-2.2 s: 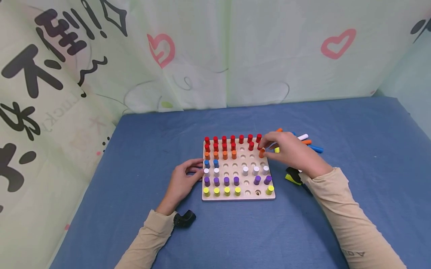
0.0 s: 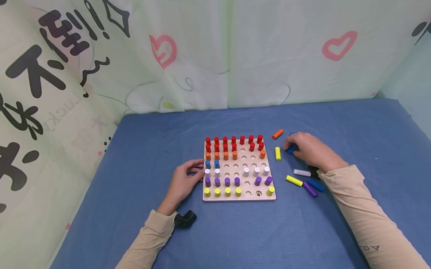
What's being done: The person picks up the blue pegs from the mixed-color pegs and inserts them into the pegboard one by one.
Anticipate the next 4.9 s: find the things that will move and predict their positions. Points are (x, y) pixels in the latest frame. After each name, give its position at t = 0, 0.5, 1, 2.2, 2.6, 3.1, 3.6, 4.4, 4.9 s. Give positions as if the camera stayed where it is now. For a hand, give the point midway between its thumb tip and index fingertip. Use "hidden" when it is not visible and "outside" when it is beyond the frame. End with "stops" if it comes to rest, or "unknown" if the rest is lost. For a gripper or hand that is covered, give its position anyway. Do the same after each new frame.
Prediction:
blue peg: (292, 149) (290, 149) (287, 151) (276, 145) (270, 146) (262, 147) (255, 148) (241, 150) (233, 155)
right hand: (293, 152) (292, 154) (288, 153) (277, 148) (272, 148) (266, 150) (259, 152) (244, 154) (236, 159)

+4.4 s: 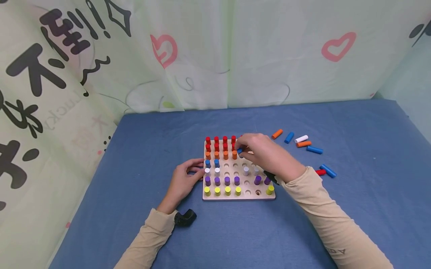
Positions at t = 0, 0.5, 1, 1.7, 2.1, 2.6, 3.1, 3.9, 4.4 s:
blue peg: (240, 150) (233, 155) (228, 160) (226, 162) stops
right hand: (243, 154) (236, 158) (231, 163) (228, 165) (227, 165) (229, 163) (236, 159) (255, 149) (267, 146)

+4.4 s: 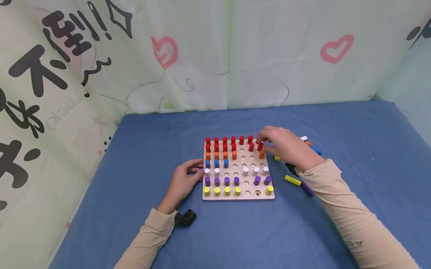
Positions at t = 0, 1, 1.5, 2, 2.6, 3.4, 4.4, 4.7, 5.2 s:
blue peg: (288, 139) (288, 139) (288, 139) (288, 139) (288, 139) (288, 139) (284, 137) (282, 138) (277, 140)
right hand: (266, 147) (279, 146) (283, 144) (286, 145) (289, 145) (290, 144) (284, 142) (281, 141) (277, 143)

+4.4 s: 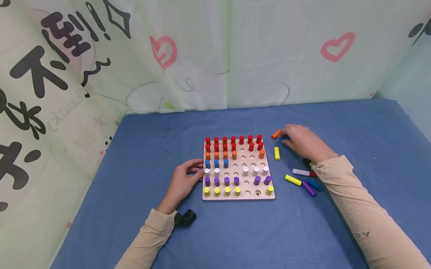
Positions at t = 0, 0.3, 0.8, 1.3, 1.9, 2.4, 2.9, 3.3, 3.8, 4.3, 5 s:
blue peg: (284, 137) (281, 138) (276, 140) (271, 141) (265, 142) (259, 143) (255, 144) (249, 146) (243, 149) (239, 153) (235, 158)
right hand: (284, 141) (281, 141) (277, 143) (272, 144) (267, 145) (262, 146) (258, 148) (252, 149) (247, 152) (242, 157) (237, 162)

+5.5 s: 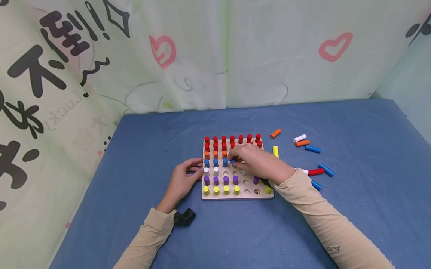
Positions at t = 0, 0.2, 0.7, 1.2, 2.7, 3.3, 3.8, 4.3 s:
right hand: (235, 164) (234, 164) (234, 164) (235, 163) (259, 157) (274, 155) (284, 159) (294, 165)

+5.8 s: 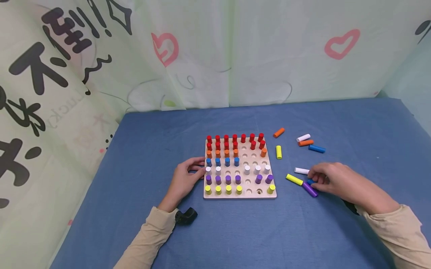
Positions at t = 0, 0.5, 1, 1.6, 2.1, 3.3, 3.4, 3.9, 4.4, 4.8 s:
blue peg: (311, 182) (309, 180) (304, 170) (293, 163) (284, 162) (272, 155) (270, 154) (265, 154) (258, 155) (255, 156)
right hand: (312, 183) (312, 181) (306, 171) (295, 166) (287, 165) (274, 158) (274, 157) (268, 156) (262, 157) (259, 159)

